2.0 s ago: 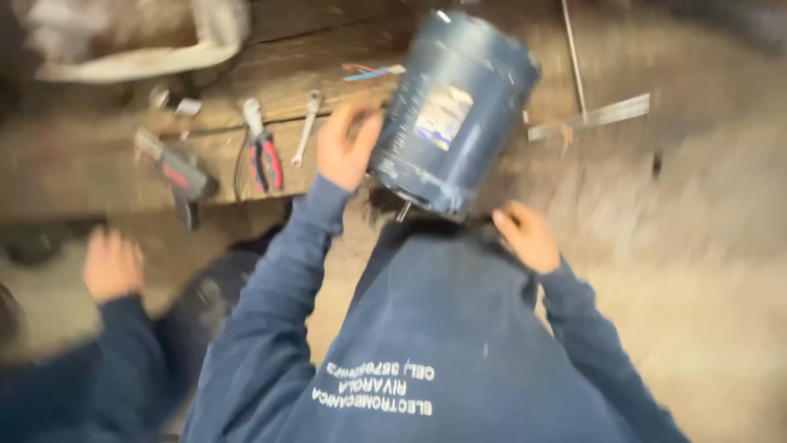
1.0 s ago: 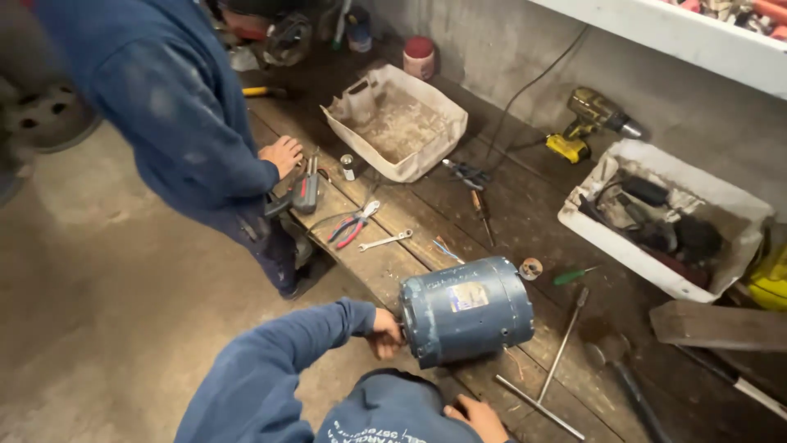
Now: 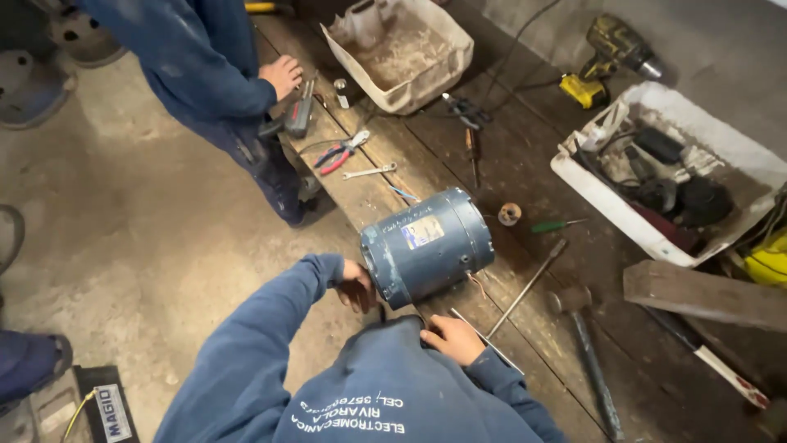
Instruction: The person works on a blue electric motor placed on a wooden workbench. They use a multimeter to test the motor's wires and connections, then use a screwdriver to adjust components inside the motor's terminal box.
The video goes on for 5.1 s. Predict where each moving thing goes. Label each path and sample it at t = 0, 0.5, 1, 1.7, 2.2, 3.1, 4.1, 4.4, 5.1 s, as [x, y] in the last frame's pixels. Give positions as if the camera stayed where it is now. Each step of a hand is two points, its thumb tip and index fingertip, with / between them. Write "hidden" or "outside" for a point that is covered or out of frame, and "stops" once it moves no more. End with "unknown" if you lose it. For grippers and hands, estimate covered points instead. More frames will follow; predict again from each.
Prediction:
blue electric motor: [427, 247] [439, 253] [439, 260] [446, 254] [443, 251] [448, 248] [446, 252] stops
left hand: [372, 295]/[370, 304] [372, 285]/[368, 284] [376, 309]/[376, 313] [386, 305]/[386, 307] [379, 294]/[375, 292] [373, 301]/[360, 301] [372, 300]/[358, 298] [373, 302]/[363, 301] [353, 291]/[347, 283]
right hand: [423, 336]/[436, 334] [434, 339]/[444, 339] [435, 343]/[444, 345] [442, 345]/[459, 349] [442, 342]/[457, 346] [442, 336]/[452, 340] [441, 338]/[451, 340] [443, 337]/[452, 339] [460, 325]/[461, 326]

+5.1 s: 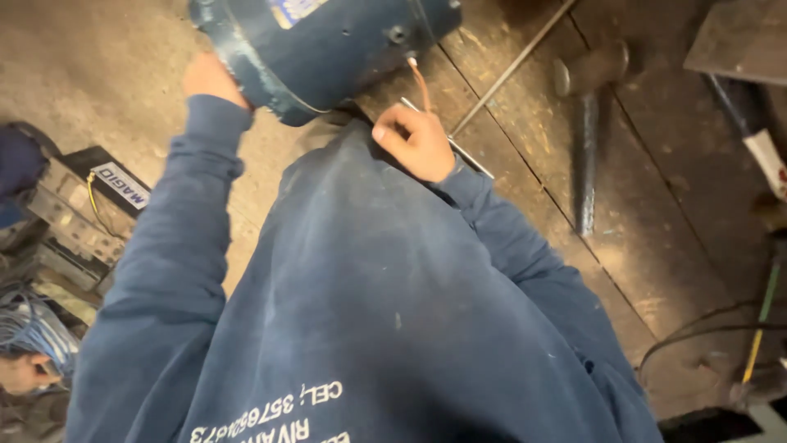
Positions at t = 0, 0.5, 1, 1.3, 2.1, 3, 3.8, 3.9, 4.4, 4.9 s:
pair of orange motor wires: [421, 86] [400, 74] [408, 73] [426, 79] [438, 81] [437, 79] [427, 100] [417, 73] [421, 80] [428, 100]
left hand: [247, 85]/[234, 74] [232, 69]/[236, 64] [218, 78]/[202, 70] [350, 113]/[343, 98] [408, 77]/[443, 69] [420, 79]/[436, 70] [392, 95]/[419, 82] [391, 95]/[416, 78] [392, 83]/[411, 64] [397, 92]/[425, 76]
right hand: [378, 129]/[382, 128] [384, 88]/[408, 71] [413, 91]/[429, 85] [426, 86]/[442, 85] [444, 90]/[450, 81] [429, 93]/[447, 86] [421, 103]/[438, 94] [418, 98]/[436, 88] [418, 89]/[430, 86] [429, 105]/[446, 103]

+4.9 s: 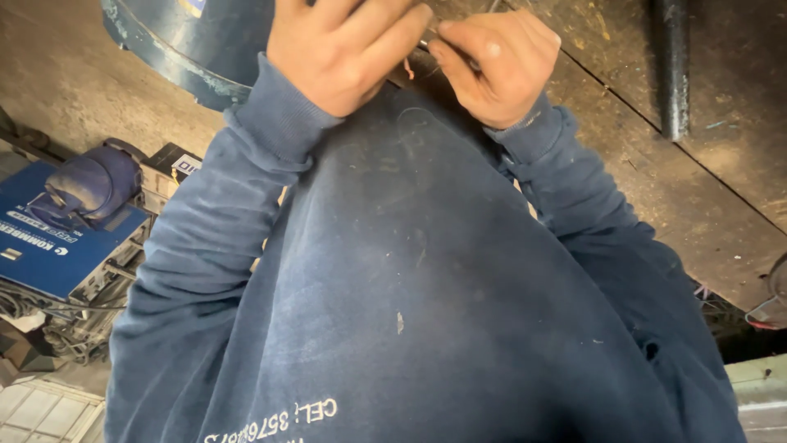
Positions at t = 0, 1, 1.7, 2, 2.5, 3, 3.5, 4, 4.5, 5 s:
pair of orange motor wires: [424, 37] [440, 19] [421, 30] [431, 39] [425, 37] [428, 34] [430, 41] [377, 39] outside outside
left hand: [380, 41]/[405, 6] [381, 23]/outside [370, 38]/[401, 7] [378, 39]/[406, 14] [378, 39]/[404, 13] [374, 39]/[404, 14] [392, 42]/[426, 2] [385, 36]/[401, 6] outside outside
right hand: [433, 41]/[451, 31] [441, 19]/[450, 16] [453, 34]/[461, 13] [435, 33]/[446, 34] [451, 33]/[441, 44] [437, 36]/[445, 33] [457, 45]/[467, 26] [474, 16]/[462, 48] [529, 37]/[519, 51] [447, 131]/[462, 135]

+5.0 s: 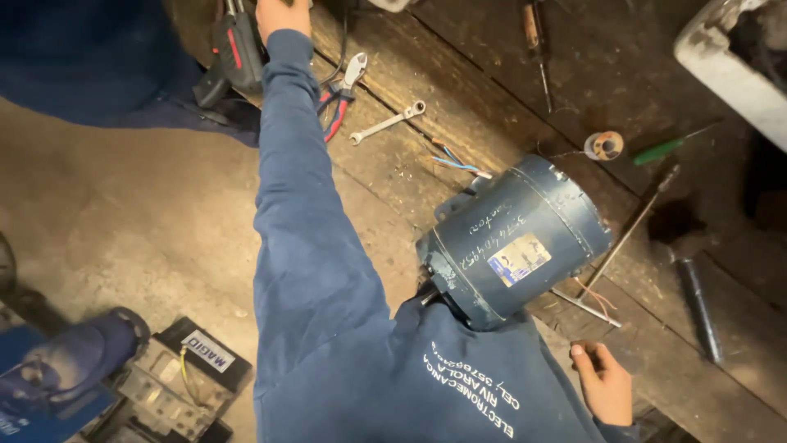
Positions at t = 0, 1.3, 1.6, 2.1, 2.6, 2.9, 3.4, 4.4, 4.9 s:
black cylindrical capacitor: hidden [642, 415] outside outside [629, 402] [617, 396] [623, 328] [655, 376] [655, 376]
pair of orange motor wires: [594, 297] [594, 297] [594, 297] [594, 297] [594, 297] [594, 297] [587, 314] [573, 349] [571, 350]
left hand: outside [604, 411]/[625, 372] outside/[646, 434] outside [596, 397]/[617, 372] [588, 390]/[604, 366] [562, 346]/[586, 339] [543, 317]/[567, 292] [532, 293]/[547, 288]
right hand: [576, 347]/[577, 346] [580, 396]/[586, 347] [587, 427]/[611, 386] outside [575, 381]/[591, 349] [570, 381]/[584, 350] [594, 315]/[617, 293] [548, 324]/[562, 309] [555, 323]/[561, 321]

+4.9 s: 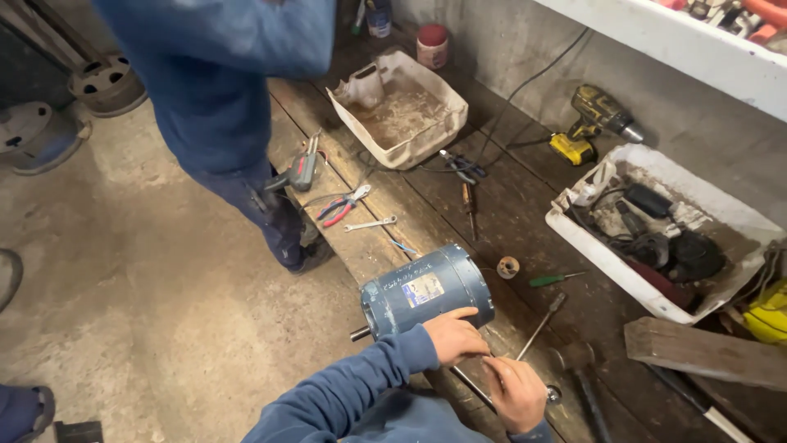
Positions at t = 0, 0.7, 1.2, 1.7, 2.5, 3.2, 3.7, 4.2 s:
pair of orange motor wires: [489, 354] [493, 356] [497, 354] [505, 361] [627, 311] [627, 311] hidden hidden
left hand: [474, 356]/[486, 354] [478, 358]/[493, 358] [486, 356]/[500, 353] [496, 360]/[502, 356] outside/[448, 433] [406, 350]/[404, 346] [395, 327]/[395, 321] [433, 311]/[436, 308]
right hand: [486, 368]/[489, 358] [500, 361]/[505, 360] [508, 363]/[510, 362] [520, 376]/[519, 374] [493, 434]/[494, 429] [490, 411]/[494, 410] [467, 380]/[470, 380] [427, 340]/[428, 339]

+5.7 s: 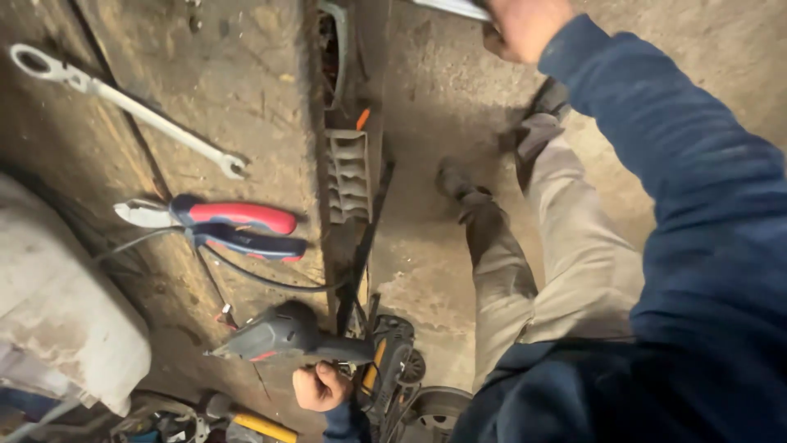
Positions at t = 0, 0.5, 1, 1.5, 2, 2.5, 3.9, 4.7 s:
long chrome breaker bar: hidden [468, 40] [575, 158] [576, 141] outside hidden outside outside
left hand: [320, 360]/[326, 367] [327, 331]/[327, 350] [331, 309]/[325, 331] [348, 303]/[341, 319] [395, 238]/[384, 250] [428, 265]/[426, 252] outside unknown

